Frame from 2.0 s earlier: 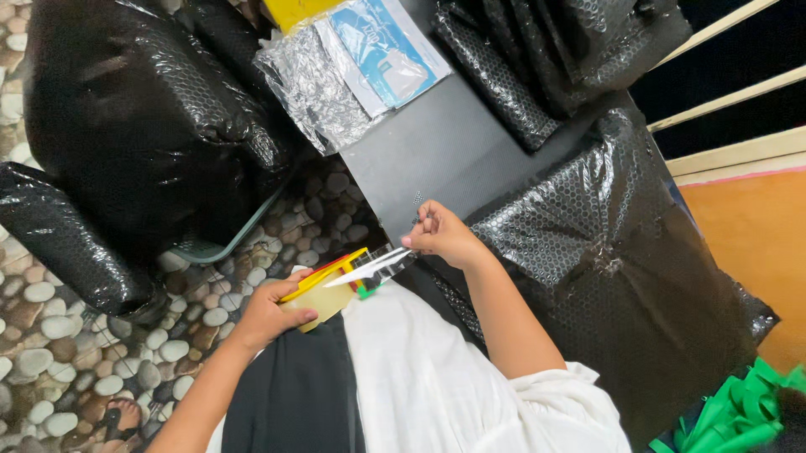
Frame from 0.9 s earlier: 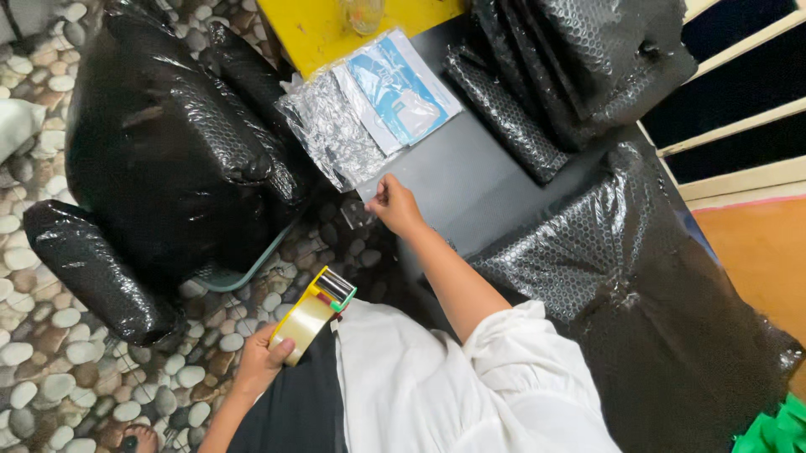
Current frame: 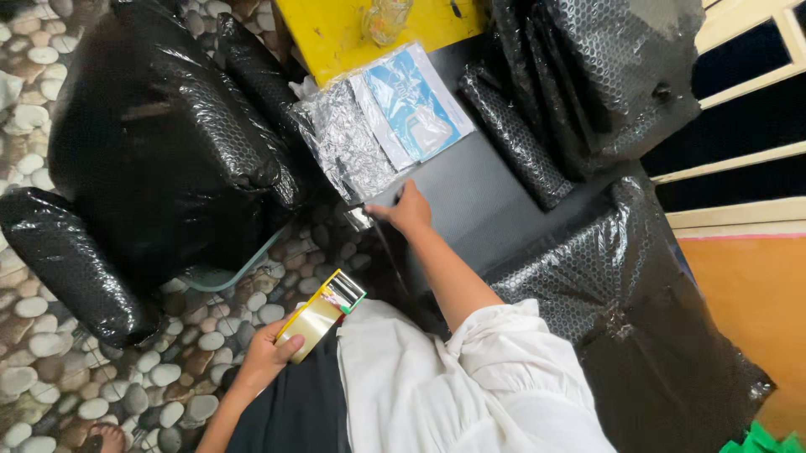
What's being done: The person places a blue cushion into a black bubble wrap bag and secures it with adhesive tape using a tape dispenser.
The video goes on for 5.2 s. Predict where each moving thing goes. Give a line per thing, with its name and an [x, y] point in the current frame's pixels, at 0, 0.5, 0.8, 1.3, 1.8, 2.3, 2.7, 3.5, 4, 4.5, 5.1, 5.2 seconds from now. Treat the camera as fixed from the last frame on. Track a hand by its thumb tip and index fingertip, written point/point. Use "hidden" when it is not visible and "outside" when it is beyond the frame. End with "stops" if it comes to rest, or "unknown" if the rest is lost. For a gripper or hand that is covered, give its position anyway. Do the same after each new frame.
yellow tape dispenser with clear tape roll: [317, 316] [332, 318] [335, 320] [341, 323] [339, 318] [337, 318] [344, 319] [333, 332] [289, 319] [288, 313] [283, 303] [283, 301]
strip of clear tape: hidden hidden hidden hidden hidden [396, 304] [407, 302] [384, 299] [384, 268] [372, 240] stops
left hand: [303, 336]/[308, 316] [320, 337]/[321, 312] [324, 338]/[326, 312] [335, 341]/[330, 326] [336, 350]/[325, 320] [335, 350]/[319, 332] [343, 351]/[328, 332] [318, 354]/[323, 319] [270, 342]/[275, 335] [269, 335]/[272, 322] [266, 321]/[267, 307] [264, 319]/[267, 308]
right hand: [367, 208]/[402, 197] [375, 265]/[358, 260] [388, 289]/[366, 284] [384, 298]/[384, 301] [382, 308]/[390, 297] [411, 298]/[418, 288] [419, 289]/[427, 280] [386, 287]/[389, 285] [394, 263]/[402, 262] [383, 237]/[391, 223] [377, 239]/[409, 216] [383, 227]/[412, 215]

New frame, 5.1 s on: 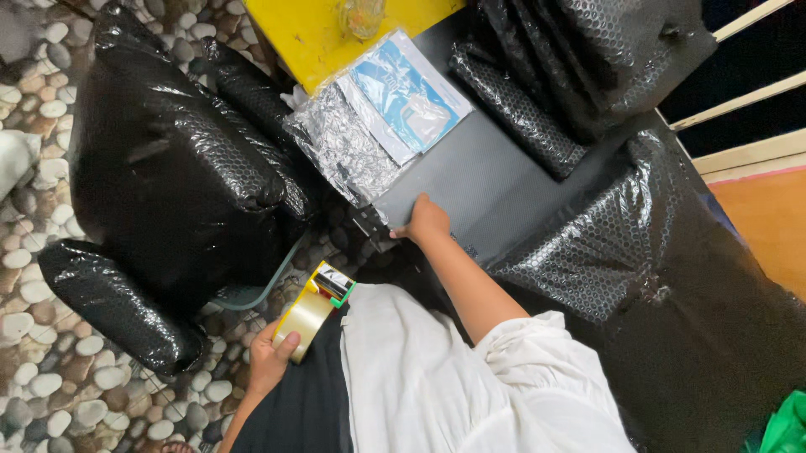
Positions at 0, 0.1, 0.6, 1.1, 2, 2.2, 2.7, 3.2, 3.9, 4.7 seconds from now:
yellow tape dispenser with clear tape roll: [310, 312] [310, 310] [289, 308] [285, 313] [404, 371] [415, 378] [409, 377] [404, 360] [383, 352] [344, 355]
clear plastic packet with blue and white leaflets: [379, 116] [379, 116] [382, 103] [372, 93] stops
strip of clear tape: hidden hidden hidden hidden hidden hidden hidden hidden [445, 307] [381, 290]
left hand: [296, 332]/[295, 318] [294, 330]/[295, 319] [274, 329]/[274, 327] [273, 338]/[268, 321] [404, 390]/[393, 368] [417, 401]/[402, 398] [417, 394]/[396, 404] [417, 392]/[391, 379] [384, 379]/[368, 362] [323, 377]/[323, 356]
right hand: [390, 235]/[419, 208] [394, 224]/[422, 206] [406, 147]/[413, 136] [397, 146]/[409, 120] [450, 339]/[434, 337] [456, 345]/[453, 346] [465, 370]/[471, 365] [458, 351]/[448, 322] [458, 297]/[458, 264] [398, 286]/[397, 267]

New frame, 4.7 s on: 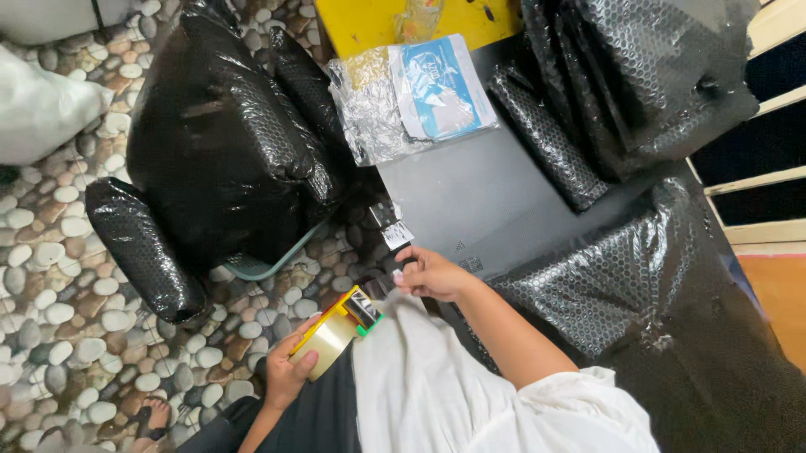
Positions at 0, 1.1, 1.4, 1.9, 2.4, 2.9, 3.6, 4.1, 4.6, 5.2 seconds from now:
yellow tape dispenser with clear tape roll: [332, 333] [307, 310] [319, 316] [346, 338] [368, 359] [376, 383] [378, 390] [382, 396] [370, 395] [338, 376]
strip of clear tape: [382, 279] [374, 189] stops
strip of clear tape: hidden hidden hidden hidden hidden hidden [445, 361] [449, 365] [409, 346] [405, 256]
left hand: [308, 348]/[313, 331] [290, 328]/[292, 310] [302, 334]/[306, 314] [336, 351]/[333, 350] [364, 376]/[354, 363] [380, 414]/[365, 380] [369, 409]/[357, 396] [370, 417]/[364, 416] [347, 421]/[356, 400] [318, 401]/[329, 390]
right hand: [398, 278]/[401, 260] [383, 184]/[401, 163] [375, 202]/[374, 182] [381, 309]/[367, 299] [415, 336]/[415, 341] [419, 378]/[426, 368] [465, 357]/[471, 318] [458, 352]/[465, 317] [413, 349]/[409, 331] [416, 254]/[419, 240]

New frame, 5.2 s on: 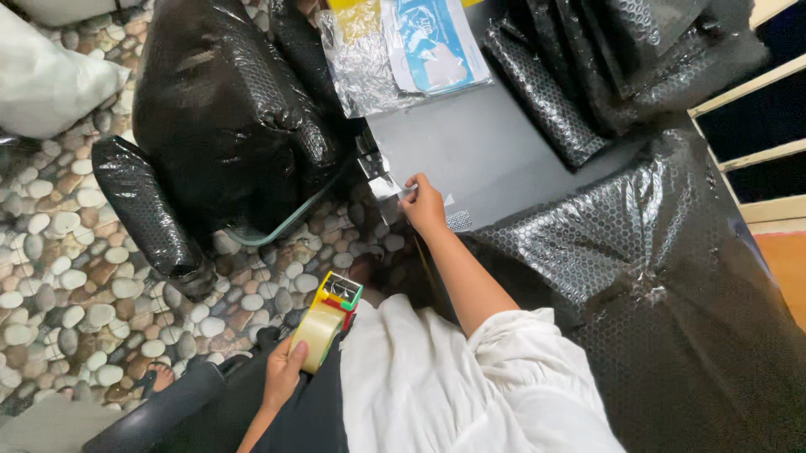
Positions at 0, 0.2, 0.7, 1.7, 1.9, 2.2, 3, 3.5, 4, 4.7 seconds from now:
yellow tape dispenser with clear tape roll: [324, 322] [323, 319] [329, 311] [370, 324] [375, 328] [378, 333] [379, 334] [378, 338] stops
left hand: [302, 344]/[314, 336] [301, 338]/[312, 330] [308, 330]/[318, 323] [358, 340]/[357, 342] [363, 343]/[358, 346] [371, 346]/[355, 355] [372, 349]/[360, 355] [375, 349]/[361, 355] [377, 349]/[356, 356] [382, 349]/[358, 354]
right hand: [405, 204]/[408, 189] [403, 205]/[409, 187] [397, 202]/[422, 182] [417, 292]/[387, 284] [428, 303]/[403, 292] [424, 304]/[411, 293] [426, 310]/[417, 298] [418, 323]/[408, 313] [408, 328]/[394, 315] [409, 331]/[412, 330]

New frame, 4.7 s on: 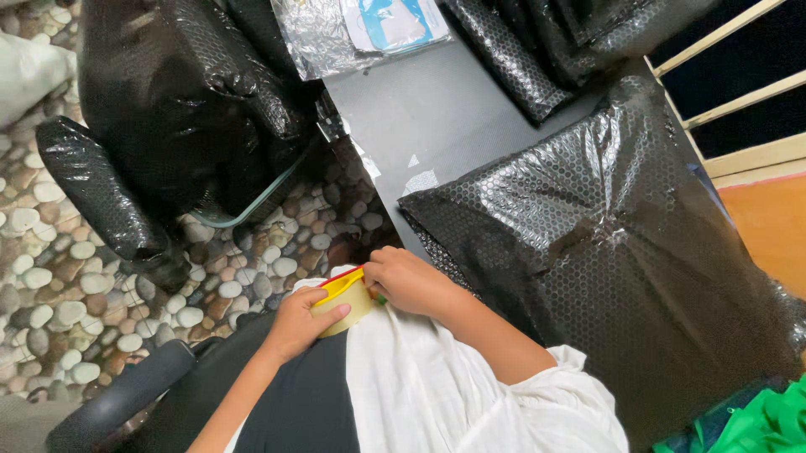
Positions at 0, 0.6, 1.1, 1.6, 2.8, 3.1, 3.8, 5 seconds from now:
yellow tape dispenser with clear tape roll: [341, 301] [342, 298] [339, 292] [335, 286] [312, 273] [299, 267] [262, 231] [308, 193]
strip of clear tape: hidden hidden hidden hidden [362, 218] [353, 219] [378, 118] [373, 79]
left hand: [347, 309]/[323, 316] [351, 303]/[329, 311] [345, 300]/[329, 309] [338, 290]/[325, 300] [298, 289]/[301, 283] [287, 286]/[293, 278] [235, 246]/[245, 243] [294, 210]/[292, 212]
right hand: [373, 289]/[376, 287] [379, 289]/[371, 281] [382, 275]/[372, 265] [370, 271]/[364, 253] [377, 205]/[385, 186] [369, 200]/[377, 184] [379, 123]/[404, 106] [344, 122]/[326, 108]

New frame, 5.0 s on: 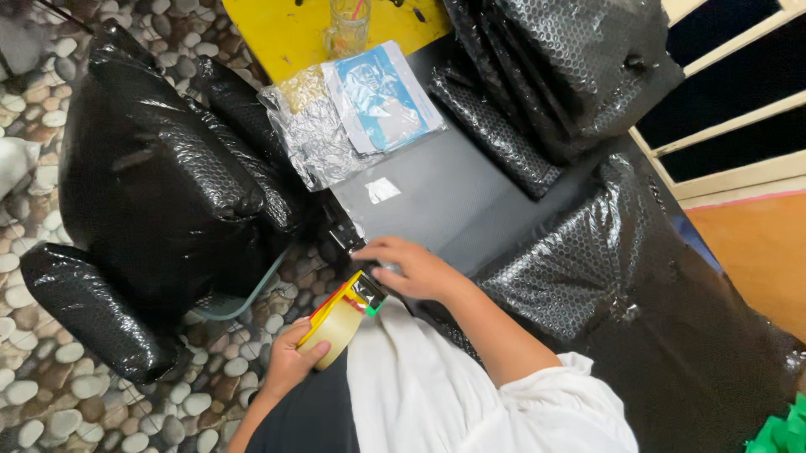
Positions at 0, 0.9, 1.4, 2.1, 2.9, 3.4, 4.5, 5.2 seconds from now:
yellow tape dispenser with clear tape roll: [338, 320] [351, 327] [347, 323] [344, 332] [244, 304] [290, 292] [317, 125] [320, 125]
strip of clear tape: hidden hidden hidden [401, 287] [390, 230] [384, 225] [369, 223] [385, 215]
left hand: [329, 343]/[325, 341] [347, 338]/[320, 350] [345, 350]/[339, 329] [329, 353]/[317, 352] [214, 332]/[225, 317] [273, 309]/[263, 321] [332, 165]/[319, 142] [305, 214]/[299, 202]
right hand: [375, 268]/[355, 255] [407, 307]/[407, 315] [397, 307]/[392, 275] [404, 272]/[407, 248] [393, 229]/[412, 205] [380, 230]/[409, 194] [376, 222]/[395, 190] [386, 226]/[418, 200]

